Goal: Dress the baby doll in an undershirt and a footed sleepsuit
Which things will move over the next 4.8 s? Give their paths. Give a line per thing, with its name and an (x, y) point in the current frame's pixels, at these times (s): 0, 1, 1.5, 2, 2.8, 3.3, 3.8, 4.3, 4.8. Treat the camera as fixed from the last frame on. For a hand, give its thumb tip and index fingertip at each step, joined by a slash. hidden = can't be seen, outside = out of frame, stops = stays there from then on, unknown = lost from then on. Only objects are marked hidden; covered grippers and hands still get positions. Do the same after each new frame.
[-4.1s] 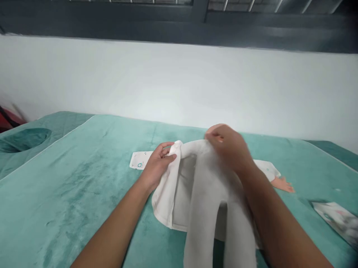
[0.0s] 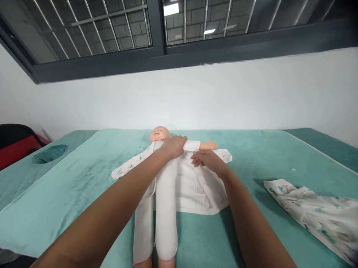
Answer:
baby doll: (162, 179) (156, 179) (164, 180) (162, 191) stops
white printed baby shirt: (193, 182) (192, 168) (184, 178) (162, 171) (148, 176) stops
white printed baby pants: (319, 215) (319, 215) (319, 215) (319, 215) (319, 215) (309, 214) (145, 218) (122, 232) (141, 236)
left hand: (180, 147)/(184, 145) (173, 152)/(178, 148) (186, 151)/(189, 147) (159, 142)/(163, 144) (130, 174)/(134, 166) (133, 182)/(140, 180) (118, 223)/(132, 195) (39, 221)/(58, 204) (123, 227)/(121, 201)
right hand: (194, 156)/(192, 160) (217, 135)/(207, 143) (183, 158)/(180, 146) (177, 164)/(170, 156) (206, 185)/(206, 184) (287, 213)/(289, 209) (132, 211)/(140, 205) (182, 220)/(181, 219) (155, 242)/(158, 215)

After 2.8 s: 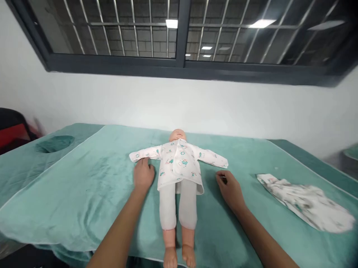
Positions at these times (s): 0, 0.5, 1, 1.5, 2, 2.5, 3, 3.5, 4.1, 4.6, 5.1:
white printed baby pants: (307, 203) (294, 204) (176, 234) (159, 257) (172, 239) hidden hidden hidden hidden hidden hidden
left hand: (150, 166)/(151, 159) (157, 172)/(160, 171) (176, 190)/(174, 175) (117, 186)/(121, 178) (164, 201)/(158, 183) (199, 218)/(196, 193) (162, 186)/(167, 184) (173, 199)/(171, 199) (177, 202)/(179, 188) (171, 210)/(177, 198) (180, 220)/(180, 198)
right hand: (217, 176)/(216, 177) (276, 196)/(276, 194) (195, 178)/(189, 179) (224, 186)/(218, 189) (189, 212)/(188, 195) (206, 205)/(202, 192) (205, 198)/(201, 204) outside/(201, 259) outside/(182, 254) outside/(180, 258) (200, 235)/(172, 216)

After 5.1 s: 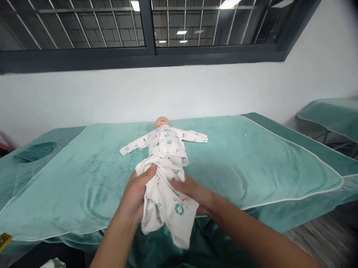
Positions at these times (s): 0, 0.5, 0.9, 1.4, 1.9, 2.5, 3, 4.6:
white printed baby pants: (166, 197) (169, 215) (179, 214) (181, 208) (172, 197) (168, 181) (169, 183) (167, 186)
left hand: (162, 171)/(164, 163) (171, 208)/(177, 196) (175, 196)/(179, 196) (173, 193)/(178, 198) (174, 171)/(175, 170) (162, 160)/(163, 157) (162, 154)/(162, 149) (166, 160)/(169, 163)
right hand: (175, 175)/(158, 174) (181, 208)/(164, 198) (184, 202)/(180, 199) (186, 197)/(184, 194) (188, 180)/(186, 178) (192, 164)/(190, 167) (180, 161)/(187, 167) (162, 163)/(159, 163)

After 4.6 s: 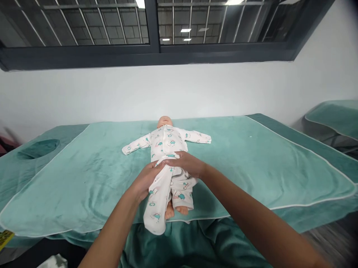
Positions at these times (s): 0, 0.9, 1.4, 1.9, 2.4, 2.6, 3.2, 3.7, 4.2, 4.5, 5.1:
white printed baby pants: (169, 188) (170, 188) (175, 184) (175, 185) (167, 189) (170, 192) (170, 212) (171, 210) (168, 199) (168, 192) (170, 188)
left hand: (169, 161)/(172, 164) (165, 165)/(164, 161) (169, 169)/(169, 166) (166, 171)/(169, 170) unknown
right hand: (164, 164)/(162, 164) (170, 167)/(170, 168) (171, 165)/(166, 160) (169, 163)/(165, 162) (163, 184)/(159, 179) (163, 179)/(162, 176) (166, 200)/(166, 193) (165, 199)/(168, 193) (164, 193)/(164, 187) (166, 187)/(164, 182) (174, 158)/(177, 155)

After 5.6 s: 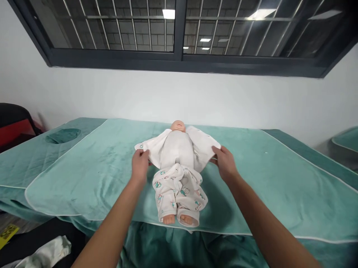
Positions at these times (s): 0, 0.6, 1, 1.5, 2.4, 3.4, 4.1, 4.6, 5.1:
white printed baby pants: (179, 192) (179, 196) (179, 200) (185, 195) (180, 185) (184, 185) (183, 185) stops
left hand: (148, 152)/(149, 155) (166, 185)/(165, 183) (163, 179)/(160, 191) (168, 190)/(164, 194) (163, 156)/(163, 154) (167, 167)/(165, 164) (166, 165)/(163, 164) (161, 159)/(157, 157) (164, 160)/(164, 159)
right hand: (211, 149)/(211, 152) (188, 179)/(191, 183) (191, 194)/(198, 194) (204, 169)/(201, 165) (197, 155)/(195, 151) (197, 154)/(199, 160) (193, 163)/(192, 161) (192, 161)/(189, 156) (193, 160)/(190, 157)

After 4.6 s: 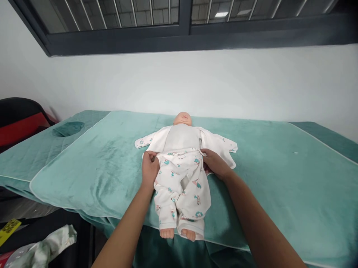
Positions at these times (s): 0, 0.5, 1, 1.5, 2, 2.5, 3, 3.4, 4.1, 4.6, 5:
baby doll: (182, 156) (182, 156) (183, 156) (183, 157) (183, 155) (183, 152) (184, 148) stops
white printed baby pants: (182, 189) (183, 189) (183, 190) (183, 191) (181, 186) (182, 184) (186, 177) (186, 175) (184, 170) (184, 170) (182, 171)
left hand: (161, 157)/(156, 155) (164, 159)/(165, 158) (165, 160)/(160, 165) (168, 156)/(164, 161) (167, 140)/(165, 144) (169, 139)/(167, 144) (168, 135)/(165, 137) (171, 139)/(168, 147) (167, 139)/(170, 142) (165, 141)/(166, 143) (166, 137)/(163, 143)
right hand: (198, 160)/(195, 154) (199, 159)/(195, 155) (199, 160)/(195, 155) (201, 161)/(193, 153) (200, 158)/(194, 154) (199, 149)/(196, 136) (201, 137)/(197, 137) (200, 143)/(204, 149) (195, 144)/(190, 141) (193, 145)/(189, 141) (197, 147)/(194, 147)

